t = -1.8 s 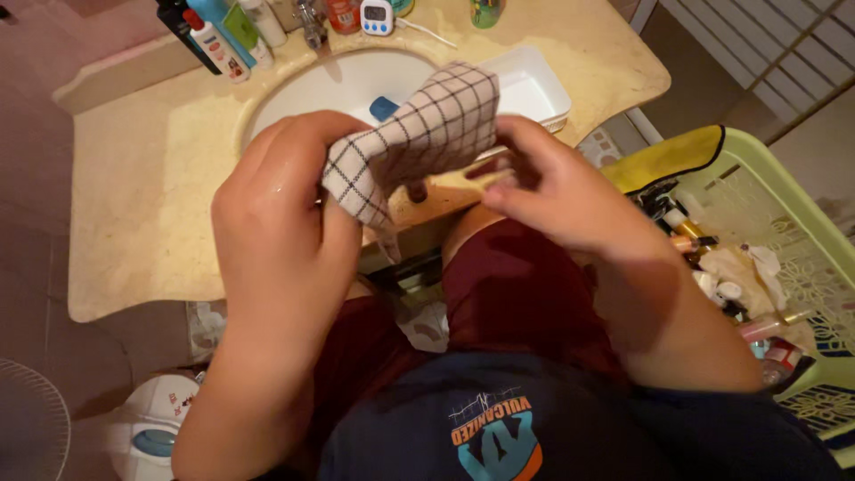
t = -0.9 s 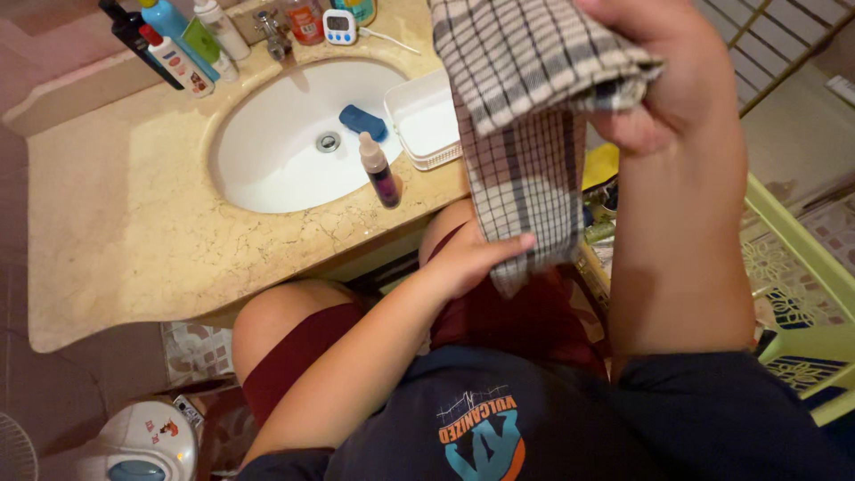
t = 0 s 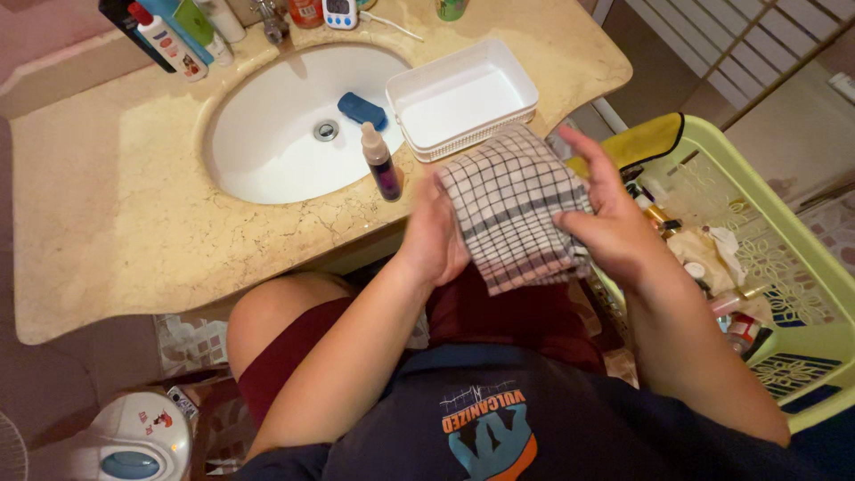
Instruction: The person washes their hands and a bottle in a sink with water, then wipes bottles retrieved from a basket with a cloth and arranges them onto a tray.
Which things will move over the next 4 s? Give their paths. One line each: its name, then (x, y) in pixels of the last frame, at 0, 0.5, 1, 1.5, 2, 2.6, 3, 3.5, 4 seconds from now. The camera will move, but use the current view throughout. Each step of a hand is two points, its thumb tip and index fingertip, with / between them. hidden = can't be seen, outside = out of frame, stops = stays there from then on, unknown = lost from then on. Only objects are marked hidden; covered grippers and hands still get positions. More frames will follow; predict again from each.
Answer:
checkered cloth: (514, 210) (562, 216) (541, 231) (529, 221) (548, 213) (497, 226) (493, 220) (533, 211) (558, 161)
left hand: (435, 165)/(495, 162) (520, 238)/(540, 189) (472, 224)/(482, 197) (475, 249)/(503, 203) (521, 299)/(519, 292) (478, 290)/(481, 281) (487, 280)/(491, 273) (509, 247)/(520, 234) (421, 176)/(351, 141)
right hand: (559, 221)/(564, 131) (580, 190)/(525, 182) (605, 181)/(538, 184) (562, 213)/(552, 187) (623, 157)/(569, 161) (478, 272)/(473, 216) (488, 267)/(466, 233) (596, 184)/(564, 180) (603, 159)/(571, 143)

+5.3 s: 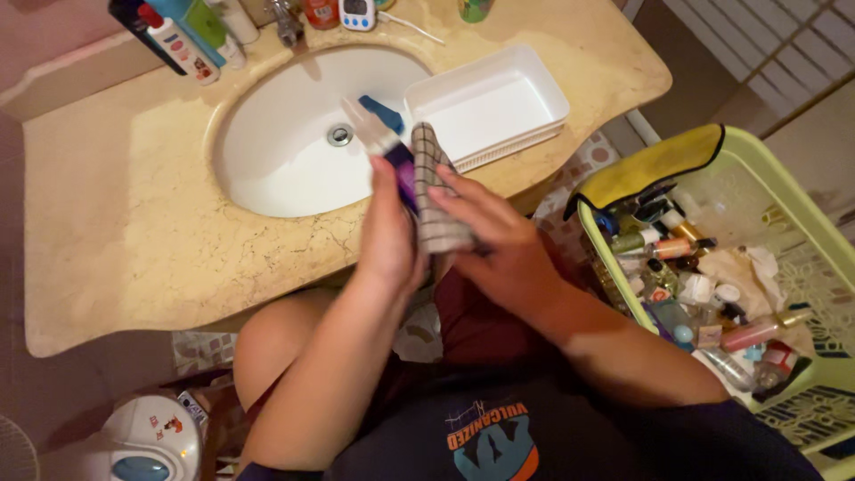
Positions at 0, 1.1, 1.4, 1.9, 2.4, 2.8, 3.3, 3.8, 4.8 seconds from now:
checkered cloth: (438, 198) (506, 252) (522, 255) (547, 271) (547, 271) (547, 271) (547, 271) (531, 253) (605, 184)
purple spray bottle: (394, 163) (437, 74) (437, 79) (463, 95) (451, 68) stops
pink spray bottle with gold collar: (759, 330) (759, 330) (759, 330) (759, 330) (757, 353) (769, 336) (667, 187) (456, 145) (537, 205)
left hand: (378, 163)/(429, 146) (442, 74)/(432, 48) (438, 80)/(419, 52) (475, 114)/(468, 87) (590, 235)/(591, 220) (558, 211)/(558, 200) (547, 202)/(553, 185) (463, 156)/(476, 154) (522, 225)/(529, 207)
right hand: (450, 245)/(439, 190) (521, 245)/(519, 221) (545, 240)/(552, 214) (739, 300)/(726, 293) (752, 353)/(754, 372) (771, 359)/(795, 379) (687, 215)/(683, 193) (549, 232)/(546, 222) (650, 147)/(608, 153)

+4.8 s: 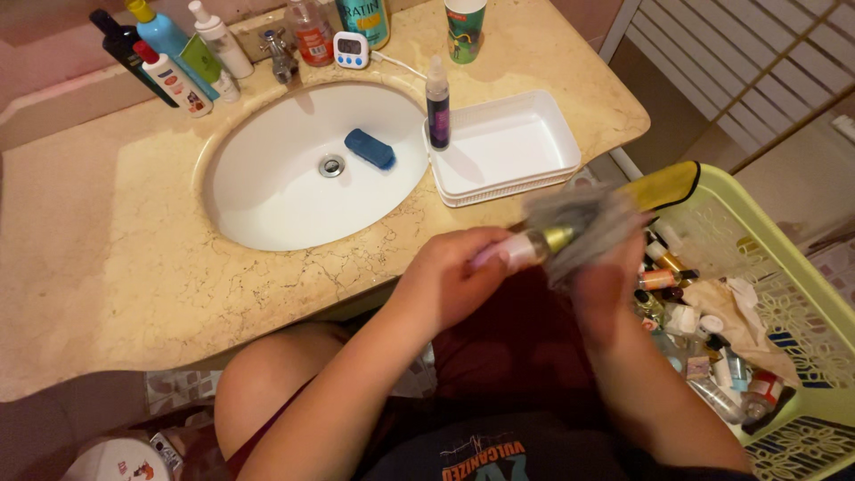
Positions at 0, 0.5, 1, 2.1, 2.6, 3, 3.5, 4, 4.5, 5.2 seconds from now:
checkered cloth: (584, 227) (530, 224) (516, 268) (513, 325) stops
pink spray bottle with gold collar: (521, 249) (528, 211) (480, 195) (503, 124) (460, 116) (442, 121) stops
left hand: (507, 268)/(513, 250) (516, 254)/(518, 218) (487, 212)/(477, 182) (443, 199)/(433, 169) (448, 212)/(442, 181) (437, 216)/(428, 185) (543, 254)/(547, 229) (560, 276)/(565, 274) stops
right hand: (624, 194)/(585, 197) (551, 224)/(552, 185) (584, 216)/(505, 217) (499, 163)/(510, 130) (461, 133)/(465, 110) (503, 171)/(513, 142) (783, 401)/(787, 396) (765, 393)/(766, 381) (769, 401)/(772, 389) (726, 411)/(732, 421)

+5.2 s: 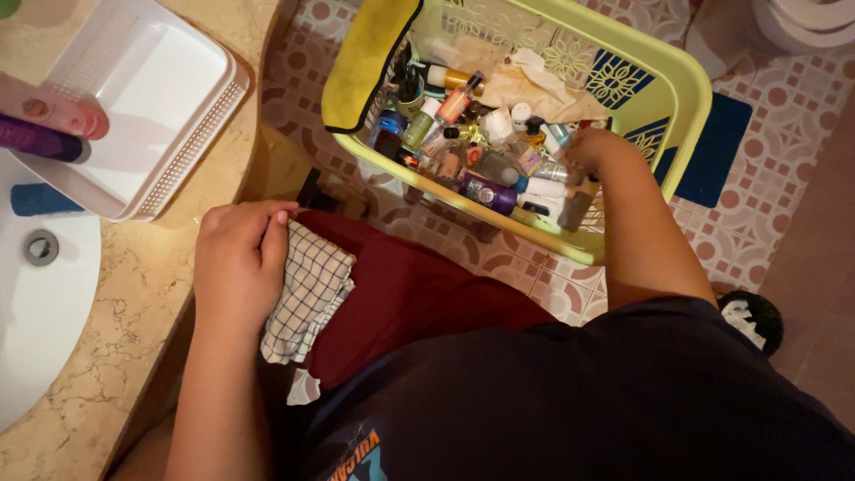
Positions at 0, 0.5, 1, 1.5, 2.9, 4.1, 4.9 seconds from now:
checkered cloth: (307, 291) (307, 291) (307, 291) (307, 291) (307, 291) (272, 279) (28, 265)
orange bottle with black cap: (456, 104) (456, 104) (456, 104) hidden (470, 104) (149, 213) (174, 197)
left hand: (284, 214)/(292, 209) (283, 212)/(290, 205) (280, 212)/(288, 208) (278, 211)/(288, 206) (269, 214)/(280, 209) (93, 252)/(132, 210) (156, 269)/(173, 216)
right hand: (562, 160)/(572, 163) (504, 195)/(525, 198) (483, 172)/(486, 166) (439, 112)/(435, 96) (486, 117)/(492, 102) (261, 248)/(253, 219) (127, 351)/(44, 286)

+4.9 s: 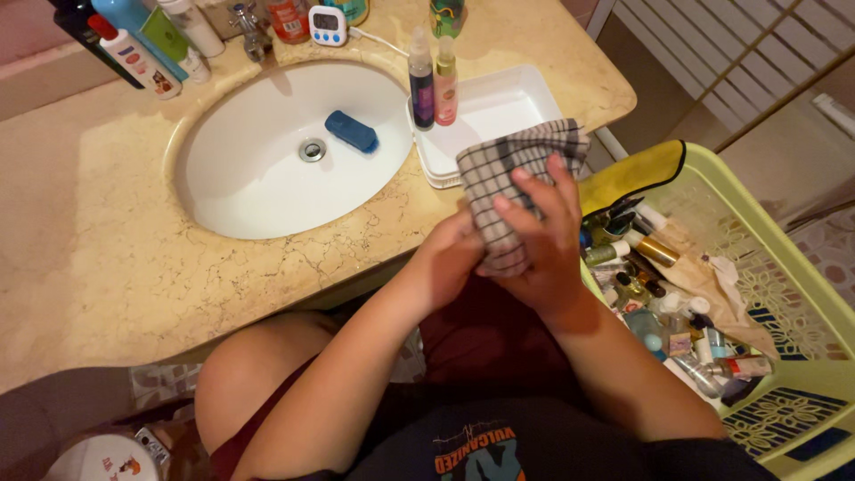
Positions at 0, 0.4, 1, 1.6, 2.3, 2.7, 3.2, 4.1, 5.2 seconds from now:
checkered cloth: (514, 187) (518, 165) (498, 259) (511, 288) stops
orange bottle with black cap: (505, 196) (524, 198) (443, 148) (500, 188) (468, 88) (477, 91) stops
red-labelled glass perfume bottle: (747, 366) (747, 366) (747, 366) (747, 366) (747, 366) (747, 366) (747, 366) (747, 366) (697, 288)
left hand: (491, 227)/(513, 207) (523, 236)/(511, 171) (435, 169)/(430, 125) (484, 193)/(493, 172) (447, 195)/(445, 167) (445, 193)/(447, 161) (576, 250)/(582, 240) (566, 271)/(557, 268) (557, 244)/(564, 235)
right hand: (465, 259)/(499, 200) (544, 208)/(538, 181) (525, 236)/(519, 217) (517, 150)/(507, 142) (466, 67)/(472, 54) (575, 143)/(571, 135) (707, 368)/(708, 357) (671, 353)/(678, 348) (714, 286)/(706, 291)

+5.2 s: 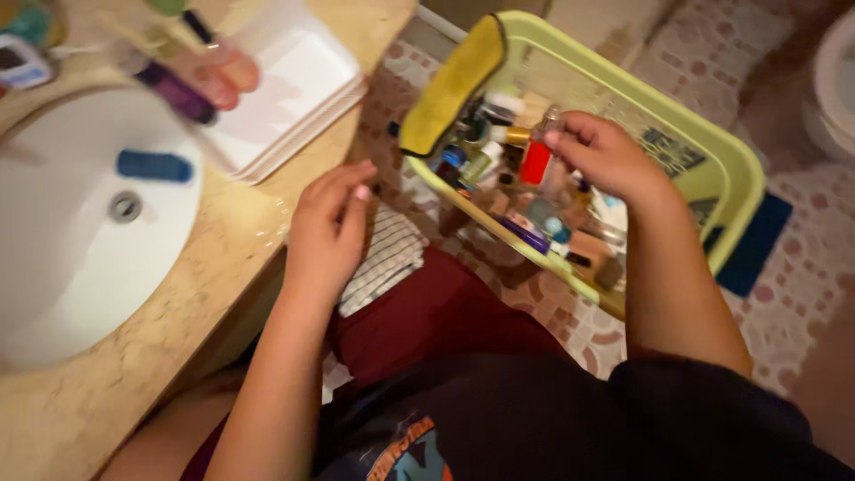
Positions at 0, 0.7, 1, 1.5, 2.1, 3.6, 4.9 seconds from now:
checkered cloth: (381, 261) (381, 261) (381, 261) (363, 251) (335, 236) (273, 187) (279, 213)
red-labelled glass perfume bottle: (538, 155) (299, 219) (321, 227) (328, 238) (292, 214) (246, 145) (240, 186)
left hand: (361, 193)/(367, 178) (304, 251)/(288, 204) (324, 259)/(317, 211) (298, 236)/(282, 224) (266, 228)/(260, 201) (205, 148)/(203, 141) (241, 212)/(210, 171)
right hand: (549, 145)/(549, 152) (342, 211)/(320, 153) (356, 235)/(341, 212) (370, 252)/(343, 221) (315, 236)/(296, 202) (269, 156)/(268, 120) (257, 205)/(232, 160)

